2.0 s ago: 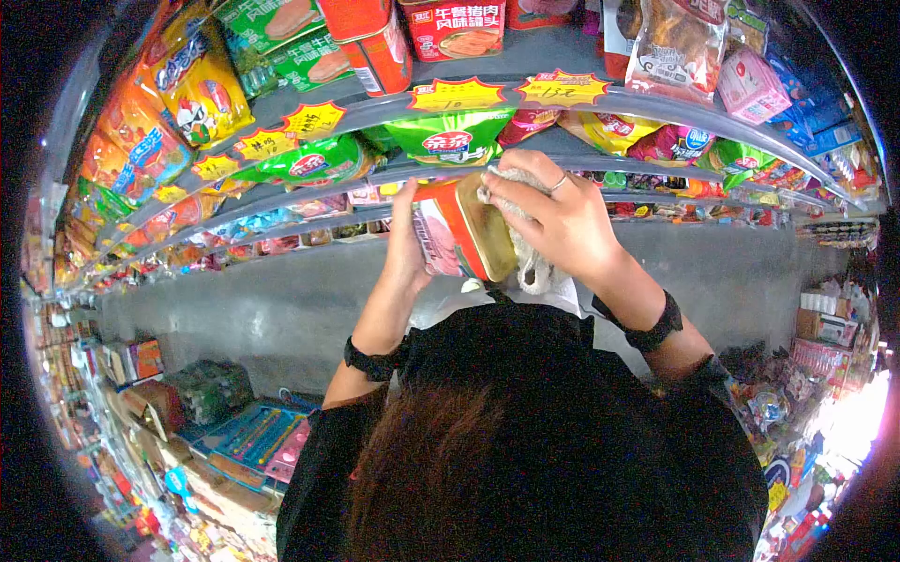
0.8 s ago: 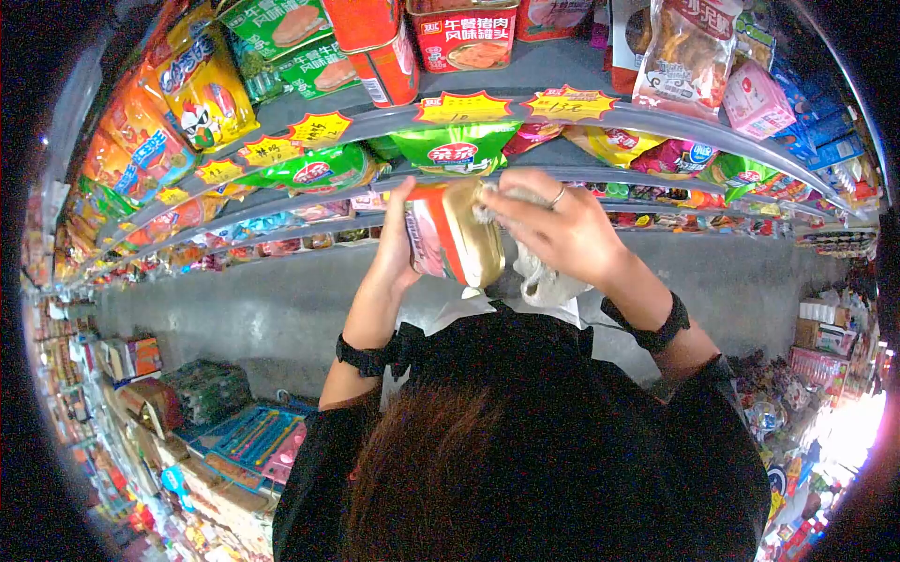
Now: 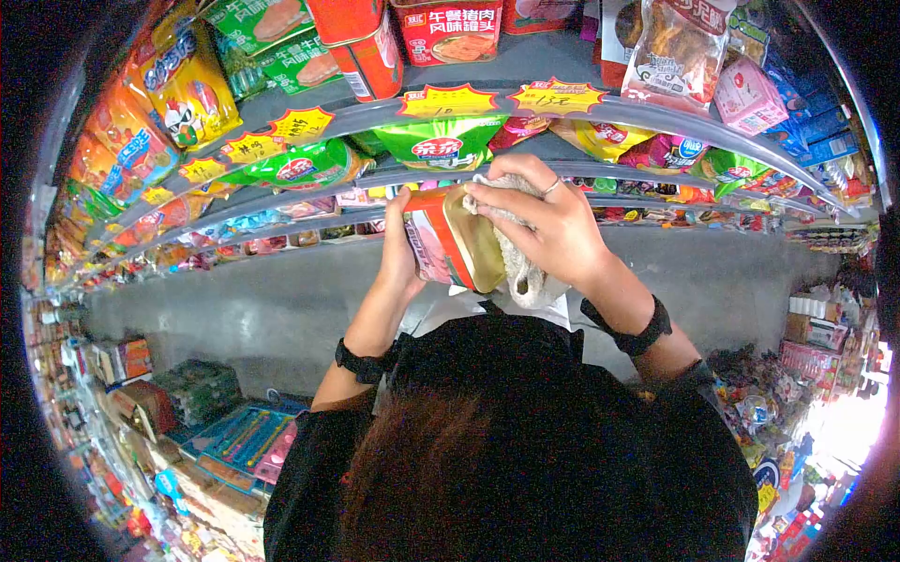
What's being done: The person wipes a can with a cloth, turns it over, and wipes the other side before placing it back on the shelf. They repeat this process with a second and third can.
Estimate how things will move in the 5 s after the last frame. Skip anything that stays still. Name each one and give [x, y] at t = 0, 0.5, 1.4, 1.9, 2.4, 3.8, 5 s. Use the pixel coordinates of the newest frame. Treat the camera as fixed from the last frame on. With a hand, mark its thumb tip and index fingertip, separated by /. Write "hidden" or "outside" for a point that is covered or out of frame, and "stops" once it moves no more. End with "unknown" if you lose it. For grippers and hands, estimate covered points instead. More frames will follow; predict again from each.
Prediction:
red and pink luncheon meat can: [451, 239] [448, 202] [468, 206] [471, 195] [520, 193] [448, 208] [470, 227]
off-white cloth: [525, 253] [526, 251] [565, 252] [559, 244] [562, 224] [496, 259] [518, 247]
left hand: [402, 185]/[452, 187] [384, 172]/[443, 158] [407, 164]/[455, 164] [416, 159]/[464, 156] [455, 161]/[500, 172] [421, 188]/[446, 151] [465, 217]/[465, 149]
right hand: [495, 217]/[473, 192] [511, 211]/[513, 181] [552, 197]/[552, 175] [547, 220]/[551, 203] [529, 235]/[562, 182] [482, 220]/[477, 188] [496, 184]/[487, 156]

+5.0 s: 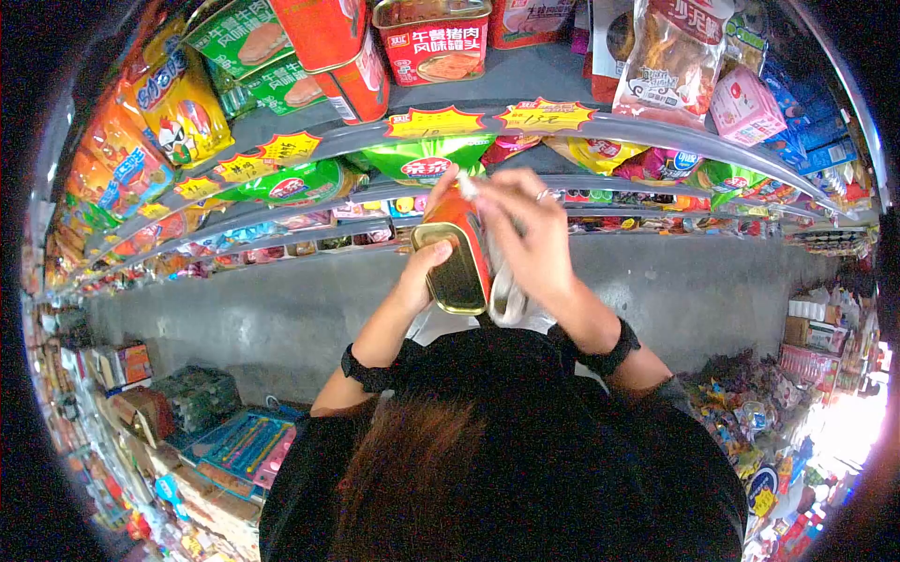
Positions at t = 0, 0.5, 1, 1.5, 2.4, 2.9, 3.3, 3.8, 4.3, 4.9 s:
red and pink luncheon meat can: [456, 253] [429, 214] [431, 211] [469, 253] [478, 271] [483, 303] [450, 317] [465, 302] [489, 270] [518, 280]
off-white cloth: [502, 274] [486, 260] [487, 256] [529, 291] [535, 225] [473, 240] [484, 250] [546, 204] [533, 220] [561, 211]
left hand: [449, 246]/[452, 172] [391, 193]/[439, 177] [384, 202]/[425, 177] [480, 300]/[452, 170] [482, 328]/[494, 223] [483, 343]/[499, 263] [454, 357]/[459, 263] [476, 347]/[475, 274] [489, 318]/[515, 304] [507, 337]/[531, 302]
right hand: [481, 210]/[471, 182] [486, 217]/[491, 181] [504, 199]/[501, 175] [485, 227]/[464, 209] [547, 175]/[540, 167] [486, 211]/[478, 172] [500, 288]/[489, 188] [560, 203]/[551, 177] [544, 316]/[504, 236] [537, 319]/[511, 211]

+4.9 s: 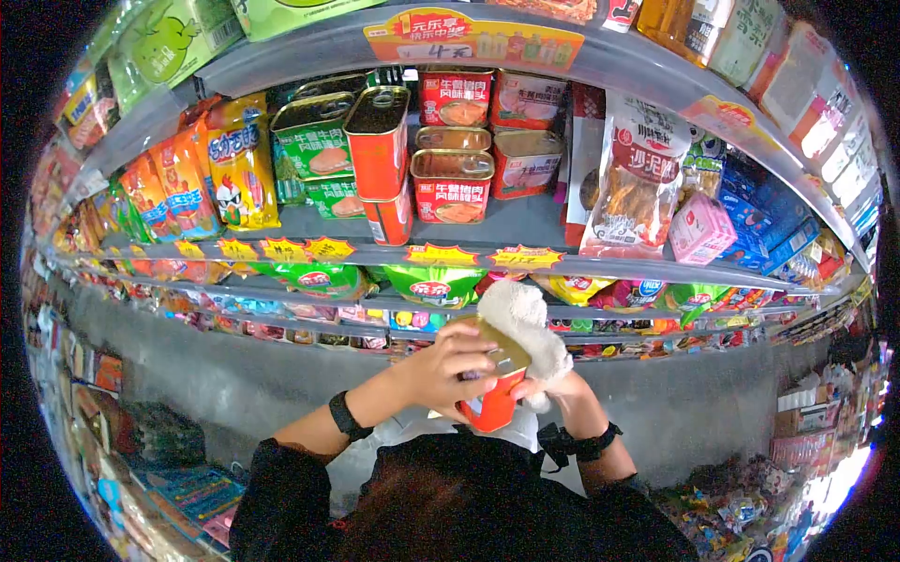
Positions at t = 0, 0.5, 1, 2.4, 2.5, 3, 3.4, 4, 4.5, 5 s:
red and pink luncheon meat can: [489, 377] [521, 335] [513, 303] [470, 119] [469, 119] [469, 122] [461, 127] stops
off-white cloth: [526, 329] [562, 309] [572, 313] [551, 326] [552, 326] [541, 332] [540, 332] [555, 340] [566, 345] [563, 347]
red and pink luncheon meat can: [526, 163] [526, 163] [526, 163] [526, 163] [526, 163] [526, 163] [526, 163] [546, 155] stops
left hand: [478, 423]/[496, 390] [540, 369]/[486, 270] [539, 361]/[479, 244] [513, 133]/[429, 83] [514, 131]/[426, 82] [517, 143]/[421, 91] [521, 170]/[434, 121] [548, 188]/[544, 139] [542, 162]/[539, 130] [545, 170]/[534, 142]
right hand: [502, 408]/[490, 328] [525, 362]/[534, 315] [544, 340]/[556, 304] [530, 341]/[557, 305] [530, 342]/[557, 305] [521, 347]/[547, 308] [525, 340]/[542, 311] unknown

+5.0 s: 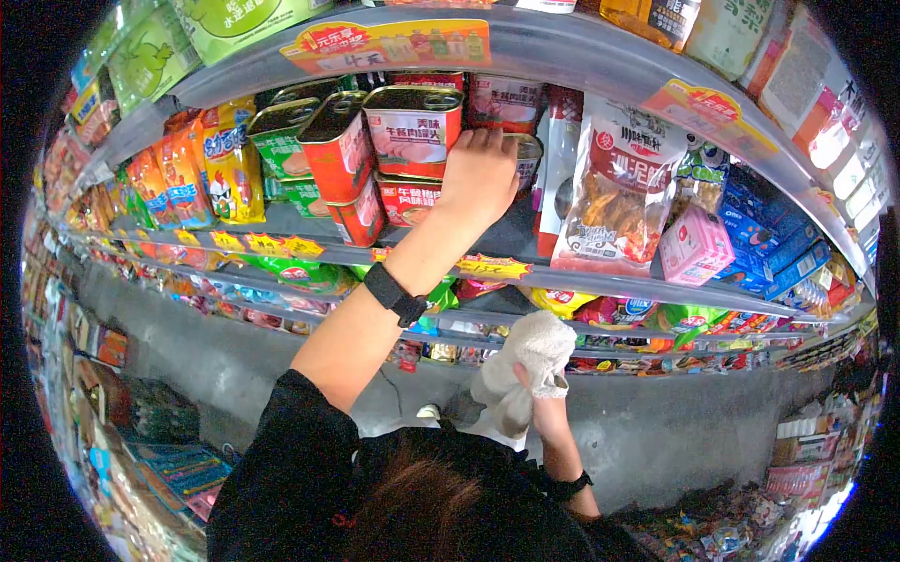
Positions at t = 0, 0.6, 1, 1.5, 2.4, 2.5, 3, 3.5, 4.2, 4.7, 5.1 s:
off-white cloth: [529, 362] [533, 360] [529, 359] [523, 351] [522, 354] [522, 352] [534, 355] [561, 350] [399, 372] [418, 338] [443, 342]
red and pink luncheon meat can: [523, 162] [523, 162] [524, 163] [520, 159] [514, 168] [511, 168] [519, 180] [468, 286] [404, 341] [372, 353] [379, 339]
left hand: [514, 175]/[504, 146] [498, 159]/[494, 135] [494, 166]/[493, 138] [510, 181]/[499, 142] [524, 202]/[493, 148] [522, 198]/[493, 154] [527, 213]/[500, 165] [475, 322]/[446, 251] [405, 367]/[394, 317] [391, 370]/[377, 321] [390, 362]/[368, 312]
right hand: [517, 367]/[532, 341] [522, 364]/[534, 341] [519, 362]/[532, 338] [505, 363]/[529, 330] [519, 353]/[551, 327] [523, 351]/[554, 325] [538, 355]/[569, 329] [580, 340]/[626, 310] [411, 405]/[388, 391] [435, 361]/[405, 332] [451, 349]/[435, 315]

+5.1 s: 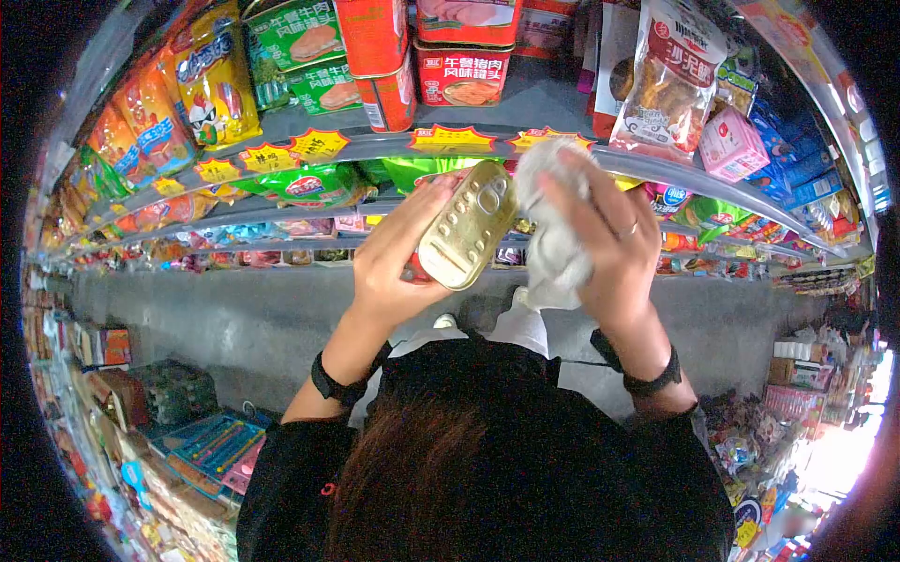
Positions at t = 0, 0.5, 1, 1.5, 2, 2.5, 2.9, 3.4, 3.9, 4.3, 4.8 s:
off-white cloth: [553, 218] [521, 253] [485, 272] [467, 264] [481, 235] [465, 296] [459, 257] [488, 267] [479, 258] [462, 267] [495, 252]
red and pink luncheon meat can: [464, 225] [458, 225] [461, 206] [455, 215] [437, 254] [438, 227] [428, 250] [418, 237] [426, 248] [453, 234] [443, 241]
left hand: [472, 256]/[446, 192] [467, 253]/[455, 190] [458, 241]/[450, 175] [446, 256]/[454, 195] [445, 283]/[433, 222] [436, 261]/[434, 200] [438, 279]/[436, 223] [420, 265]/[410, 213] [434, 273]/[417, 221] [453, 273]/[442, 209] [450, 270]/[440, 209]
right hand: [558, 227]/[548, 184] [528, 252]/[525, 242] [495, 298]/[476, 269] [469, 283]/[453, 244] [485, 243]/[472, 219] [473, 313]/[447, 277] [464, 264]/[449, 243] [494, 260]/[469, 225] [483, 284]/[458, 237] [459, 293]/[443, 262] [505, 283]/[479, 263]

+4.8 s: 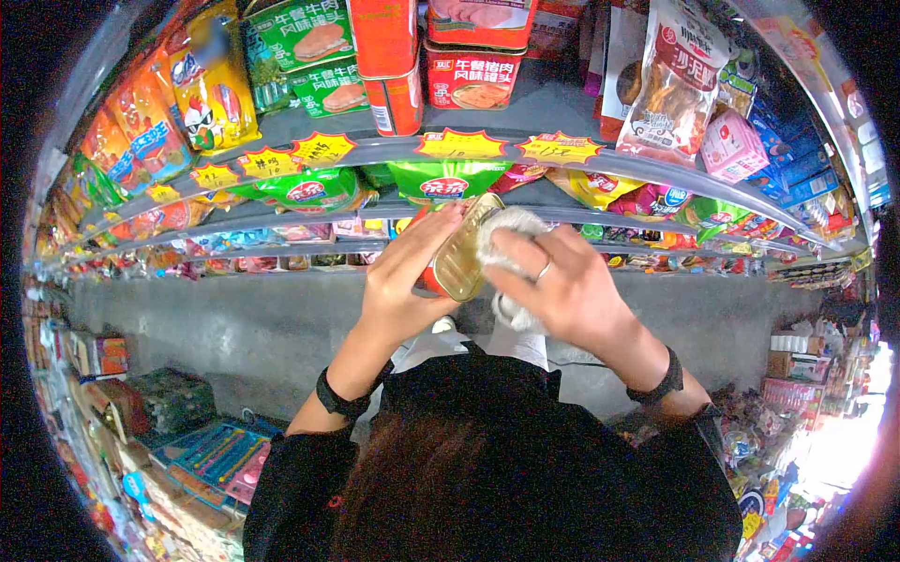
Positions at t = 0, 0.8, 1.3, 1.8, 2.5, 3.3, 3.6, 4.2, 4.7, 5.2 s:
off-white cloth: [513, 260] [522, 268] [518, 285] [513, 272] [556, 237] [543, 240] [500, 318] [591, 242] [559, 248] [526, 231]
red and pink luncheon meat can: [458, 249] [457, 247] [467, 240] [483, 252] [450, 240] [463, 252] [490, 252] [474, 245] [500, 260] [484, 269]
left hand: [465, 277]/[457, 217] [461, 277]/[473, 226] [469, 271]/[481, 217] [483, 292]/[487, 215] [462, 272]/[410, 195] [440, 229]/[434, 202] [457, 229]/[473, 211] [444, 214]/[459, 190] [468, 224]/[477, 199] [474, 233]/[499, 223]
right hand: [523, 291]/[498, 272] [520, 281]/[508, 259] [531, 286]/[510, 263] [516, 306]/[498, 292] [572, 229]/[567, 180] [531, 249]/[543, 188] [508, 243]/[499, 215] [589, 256]/[637, 204] [555, 235]/[570, 197] [507, 259]/[553, 192]

